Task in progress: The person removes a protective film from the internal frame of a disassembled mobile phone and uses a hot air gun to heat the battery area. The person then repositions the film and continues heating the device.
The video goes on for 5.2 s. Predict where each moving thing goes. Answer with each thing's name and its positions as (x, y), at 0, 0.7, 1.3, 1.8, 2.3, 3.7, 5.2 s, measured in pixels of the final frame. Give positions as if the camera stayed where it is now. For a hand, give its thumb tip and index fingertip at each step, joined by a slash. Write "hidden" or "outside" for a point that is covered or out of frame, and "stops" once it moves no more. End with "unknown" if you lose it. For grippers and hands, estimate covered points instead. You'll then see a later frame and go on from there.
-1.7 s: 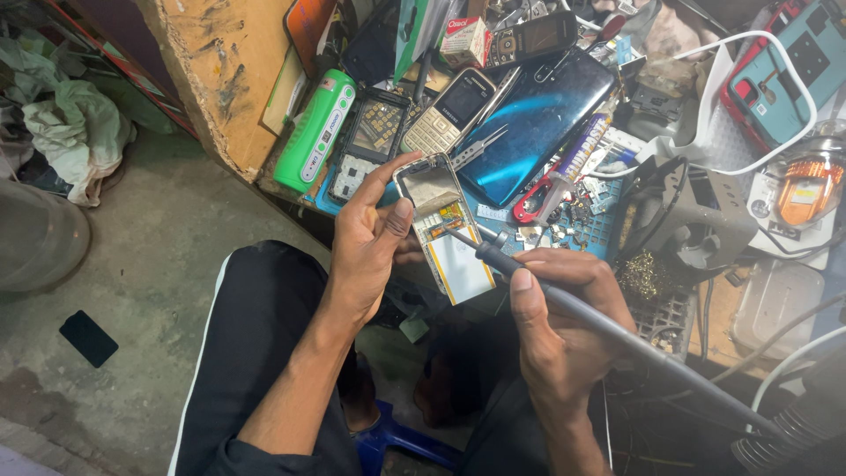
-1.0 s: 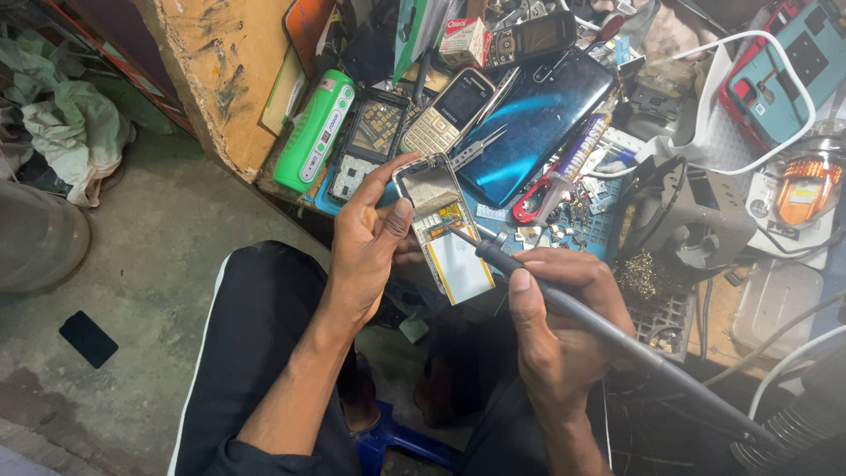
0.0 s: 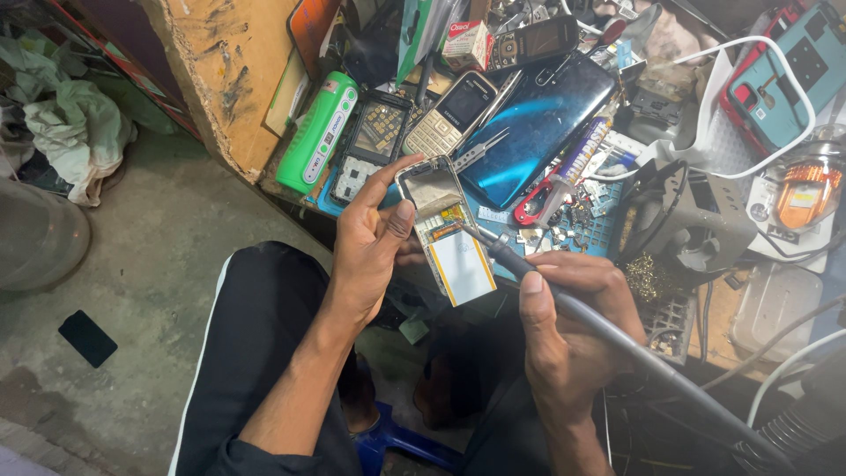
right hand: (534, 273)/(546, 274) (536, 272)/(548, 271) (530, 273)/(542, 273) (529, 272)/(541, 273) (516, 276)/(529, 276) stops

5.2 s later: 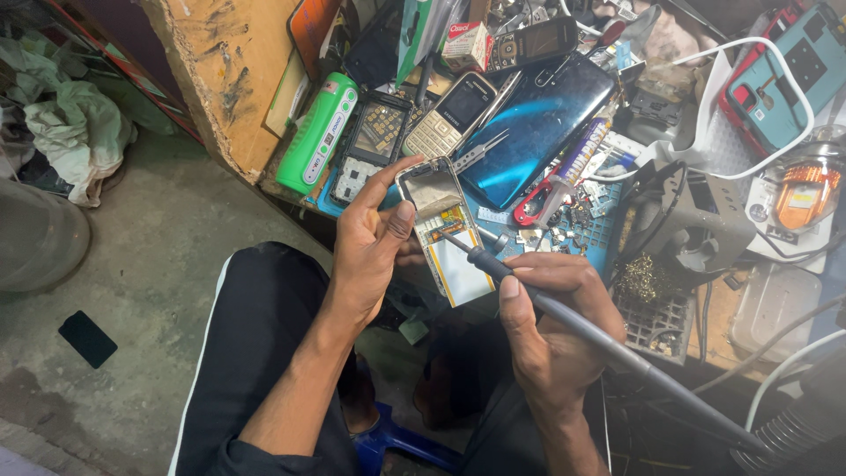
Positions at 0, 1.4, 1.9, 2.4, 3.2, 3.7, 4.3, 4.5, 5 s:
right hand: (511, 278)/(523, 278) (512, 278)/(523, 279) (510, 280)/(521, 279) (521, 278)/(532, 277) (520, 277)/(533, 274) (531, 275)/(544, 272) (532, 274)/(544, 275) (529, 277)/(542, 275) (517, 278)/(531, 277)

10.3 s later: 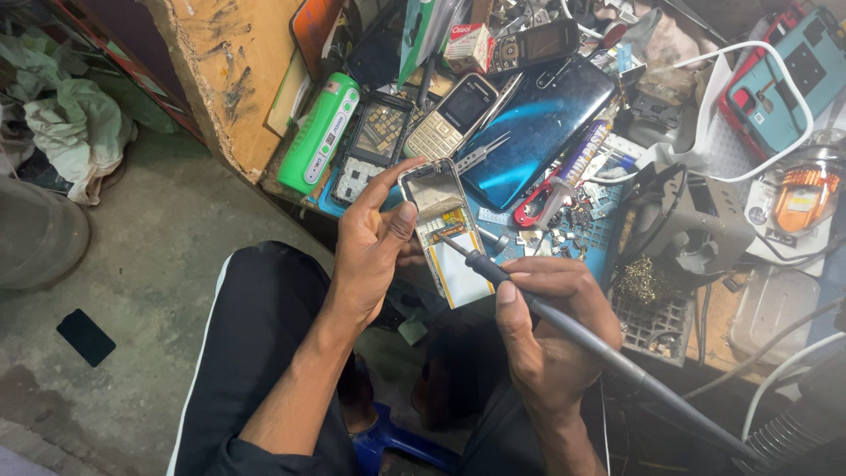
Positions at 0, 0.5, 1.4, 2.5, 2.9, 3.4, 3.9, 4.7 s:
gray soldering iron: (583, 337) (594, 336) (600, 333) (585, 337) (595, 335) (599, 334) (598, 334) (586, 338)
right hand: (507, 283)/(521, 284) (519, 280)/(534, 280) (529, 278)/(544, 278) (507, 283)/(523, 283) (525, 279)/(538, 279) (532, 279)/(544, 279) (531, 280)/(545, 278) (508, 285)/(522, 284)

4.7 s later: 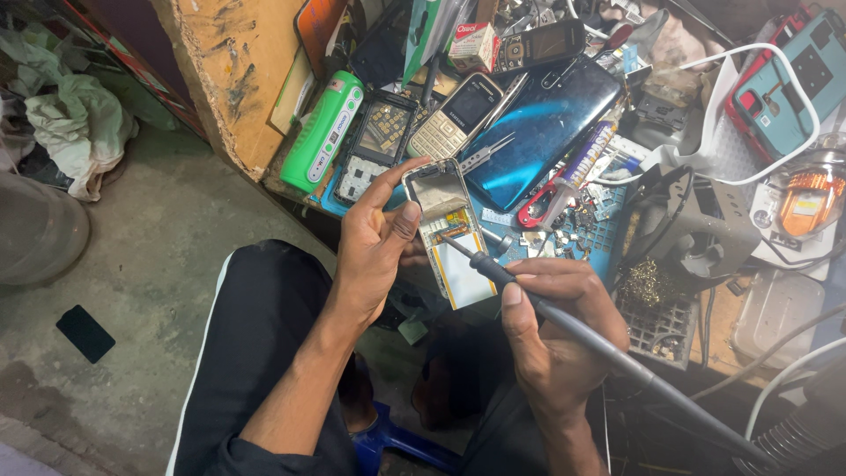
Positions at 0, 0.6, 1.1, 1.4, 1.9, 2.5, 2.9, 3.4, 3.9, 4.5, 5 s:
disassembled phone with white display panel: (449, 234) (449, 234) (449, 232) (449, 233) (449, 233) (446, 233) (440, 226) (439, 226) (459, 234) (477, 239) (473, 238)
gray soldering iron: (590, 338) (584, 338) (593, 337) (595, 337) (603, 334) (622, 336) (619, 333) (683, 331) (830, 383) (840, 381) (782, 383)
left hand: (420, 204)/(424, 159) (421, 204)/(424, 160) (421, 204)/(425, 160) (421, 205)/(425, 159) (420, 204)/(423, 160) (406, 202)/(412, 161) (398, 197)/(401, 156) (398, 195)/(402, 156) (423, 199)/(429, 163) (449, 203)/(455, 165) (445, 200)/(452, 162)
right hand: (511, 284)/(526, 284) (508, 285)/(524, 285) (517, 281)/(533, 281) (523, 280)/(537, 279) (534, 276)/(548, 278) (572, 280)/(591, 277) (564, 276)/(579, 271) (618, 275)/(637, 263) (773, 345)/(794, 348) (717, 288)/(746, 298) (662, 283)/(740, 286)

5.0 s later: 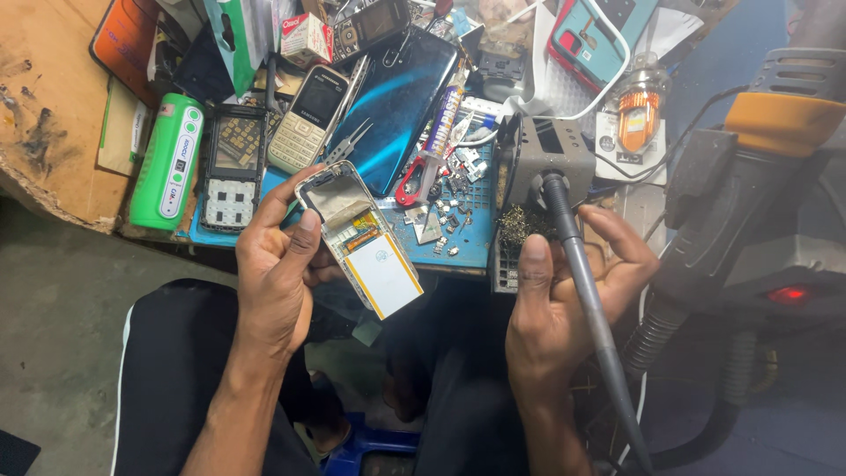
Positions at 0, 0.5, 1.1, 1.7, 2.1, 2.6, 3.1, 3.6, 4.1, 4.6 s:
disassembled phone with white display panel: (360, 239) (344, 234) (322, 238) (333, 252) (345, 265) (349, 263) (354, 263) (353, 264) (327, 246) (334, 256)
gray soldering iron: (594, 311) (579, 271) stops
left hand: (316, 211)/(320, 170) (296, 209)/(300, 166) (267, 206)/(279, 166) (295, 211)/(310, 179) (322, 217)/(328, 184) (329, 225)/(338, 210) (325, 236)/(339, 217) (325, 239)/(338, 217) (285, 217)/(298, 199) (309, 228)/(314, 209)
right hand: (528, 238)/(591, 223) (459, 284)/(466, 272) (373, 281)/(374, 246) (360, 225)/(345, 200) (355, 218)/(342, 193) (367, 226)/(350, 195) (358, 229)/(361, 222) (359, 231)/(357, 222) (371, 245)/(361, 231) (346, 240)/(336, 216)

